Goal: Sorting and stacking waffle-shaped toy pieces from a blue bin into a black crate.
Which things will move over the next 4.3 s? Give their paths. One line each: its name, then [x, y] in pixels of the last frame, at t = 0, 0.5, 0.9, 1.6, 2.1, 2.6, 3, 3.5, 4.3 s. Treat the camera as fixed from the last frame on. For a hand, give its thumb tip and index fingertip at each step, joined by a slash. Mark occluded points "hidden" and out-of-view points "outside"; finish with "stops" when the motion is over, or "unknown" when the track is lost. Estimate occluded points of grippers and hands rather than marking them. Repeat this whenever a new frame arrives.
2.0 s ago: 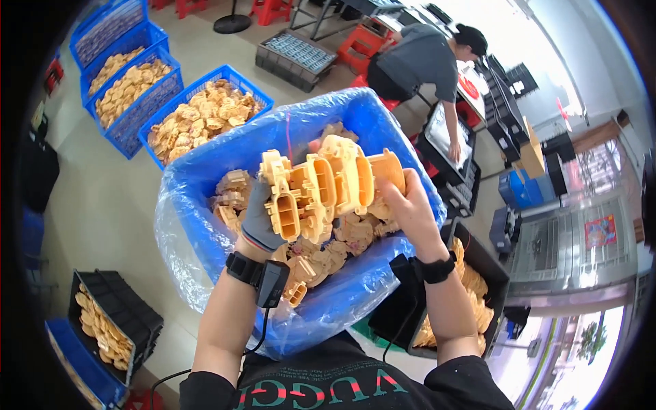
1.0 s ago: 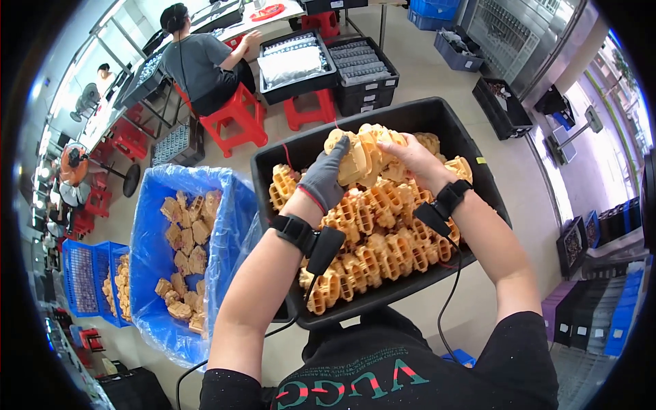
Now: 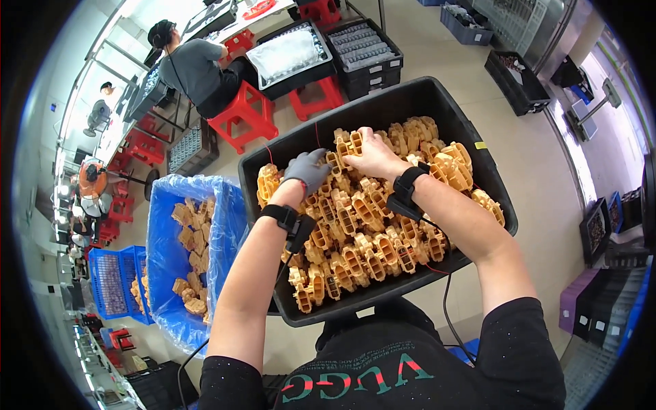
stack of yellow waffle-shaped pieces: hidden hidden hidden hidden hidden [196, 272] [193, 266] [186, 267] [172, 277]
left hand: [331, 166]/[323, 151] [342, 176]/[329, 145] [292, 188]/[268, 151] [177, 294]/[164, 283] [180, 277]/[182, 276] [189, 270]/[192, 265] [184, 268]/[190, 263] [176, 272]/[183, 265] [159, 273]/[167, 262]
right hand: [346, 159]/[363, 130] [349, 157]/[360, 132] [349, 158]/[365, 125] [210, 202]/[212, 189] [223, 253]/[216, 254] [189, 274]/[188, 260] [198, 231]/[196, 232] [206, 230]/[201, 230] [173, 254]/[180, 245]

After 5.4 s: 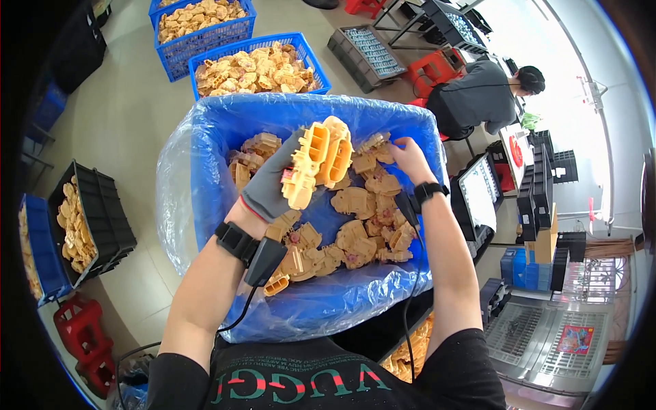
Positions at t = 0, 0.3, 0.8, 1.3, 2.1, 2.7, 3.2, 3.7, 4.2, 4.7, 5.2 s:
stack of yellow waffle-shaped pieces: [318, 160] [317, 166] [334, 178] [346, 196] [346, 184] [359, 187] [353, 189] [358, 187] [391, 207] [397, 216] [406, 227]
left hand: [295, 138]/[324, 133] [302, 147]/[324, 141] [318, 146]/[348, 147] [332, 200]/[349, 156] [336, 200]/[354, 149] [327, 145]/[360, 154] [334, 150]/[365, 157] [345, 154]/[353, 150] [350, 162]/[360, 141] [366, 179]/[370, 149] [378, 186]/[382, 163]
right hand: [384, 146]/[392, 141] [371, 148]/[395, 138] [415, 199]/[418, 174] [389, 193]/[381, 175] [358, 219]/[378, 184] [410, 186]/[395, 170] [382, 181]/[376, 164] [356, 194]/[359, 169] [413, 218]/[389, 201] [426, 224]/[393, 205] [440, 216]/[402, 190]

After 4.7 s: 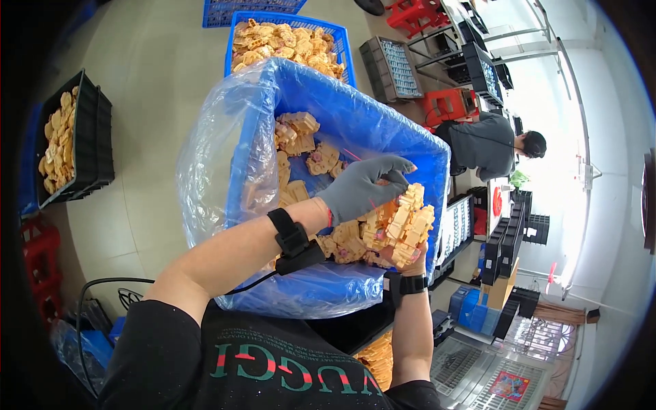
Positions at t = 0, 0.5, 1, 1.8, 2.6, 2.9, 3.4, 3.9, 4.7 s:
stack of yellow waffle-shaped pieces: [400, 225] [413, 236] [416, 232] [403, 227] [381, 201] [377, 196] [351, 164] [349, 166] [419, 306]
left hand: [402, 188]/[410, 164] [415, 196]/[421, 179] [411, 200]/[419, 177] [396, 186]/[402, 175] [388, 164]/[390, 161] [369, 146]/[394, 169] [338, 121]/[366, 137] [333, 123]/[364, 138] [446, 274]/[440, 287]
right hand: [424, 239]/[397, 214] [443, 235]/[417, 205] [445, 238]/[420, 204] [420, 251]/[395, 215] [373, 221]/[403, 186] [385, 225]/[409, 181] [399, 192]/[402, 179] [397, 207]/[398, 195] [435, 323]/[426, 304]

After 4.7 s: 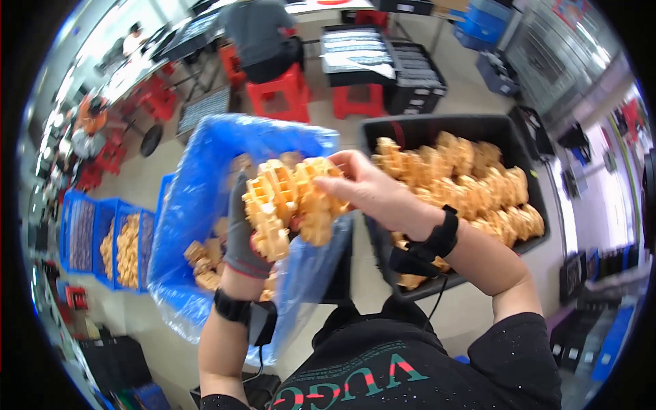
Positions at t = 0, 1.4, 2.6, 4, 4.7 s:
stack of yellow waffle-shaped pieces: [294, 200] [469, 148] hidden hidden hidden
yellow waffle-shaped piece: hidden hidden hidden [239, 200] [485, 177]
yellow waffle-shaped piece: hidden hidden hidden [450, 160] [520, 173]
left hand: [236, 180]/[278, 165] [458, 138]/[454, 128] [216, 219]/[194, 206] [227, 197]/[229, 184] [502, 151]/[485, 150]
right hand: [319, 179]/[326, 166] [479, 149]/[481, 136] [424, 118]/[415, 114] [457, 182]/[455, 158] [527, 170]/[521, 158]

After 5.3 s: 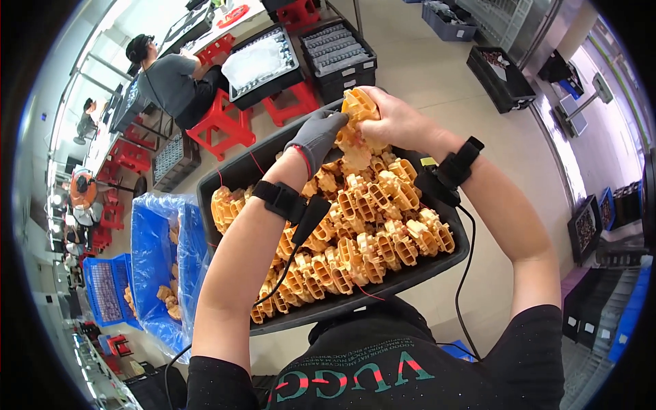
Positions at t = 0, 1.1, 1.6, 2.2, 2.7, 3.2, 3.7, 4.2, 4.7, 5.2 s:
yellow waffle-shaped piece: [362, 113] [372, 114] [370, 119] [376, 125] hidden hidden hidden hidden hidden hidden
yellow waffle-shaped piece: [222, 205] [222, 205] [222, 205] [222, 205] [222, 205] [233, 196] [225, 184] [242, 185] [236, 189] [236, 189]
left hand: [346, 110]/[352, 112] [384, 154]/[394, 155] [375, 161]/[388, 153] [270, 223]/[264, 199] [229, 240]/[216, 224] [235, 209]/[227, 206] [216, 200]/[216, 183] [239, 203]/[236, 189] [240, 301]/[222, 282] [258, 273]/[243, 251]
right hand: [360, 123]/[353, 97] [374, 110]/[372, 91] [376, 124]/[377, 123] [377, 152]/[383, 138] [294, 167]/[287, 156] [256, 210]/[247, 204] [259, 213]/[246, 209] [257, 199]/[248, 190] [458, 182]/[457, 173] [456, 210]/[458, 196]

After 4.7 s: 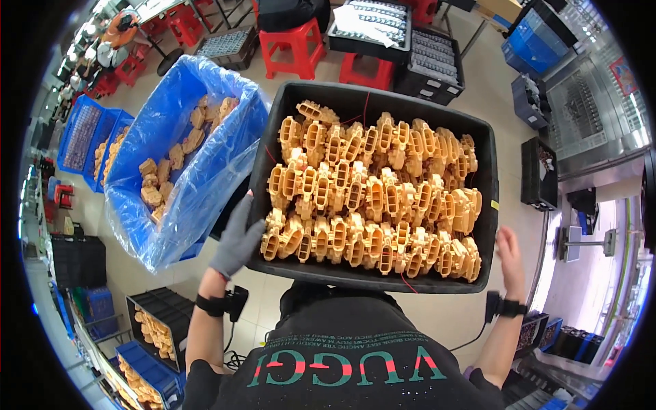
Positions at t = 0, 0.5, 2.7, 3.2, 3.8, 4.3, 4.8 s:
left hand: [259, 223]/[249, 192] [295, 206]/[295, 174] [463, 380]/[462, 373] [464, 388]/[464, 384] outside outside unknown
right hand: [503, 237]/[501, 230] [490, 256]/[490, 246] outside outside unknown

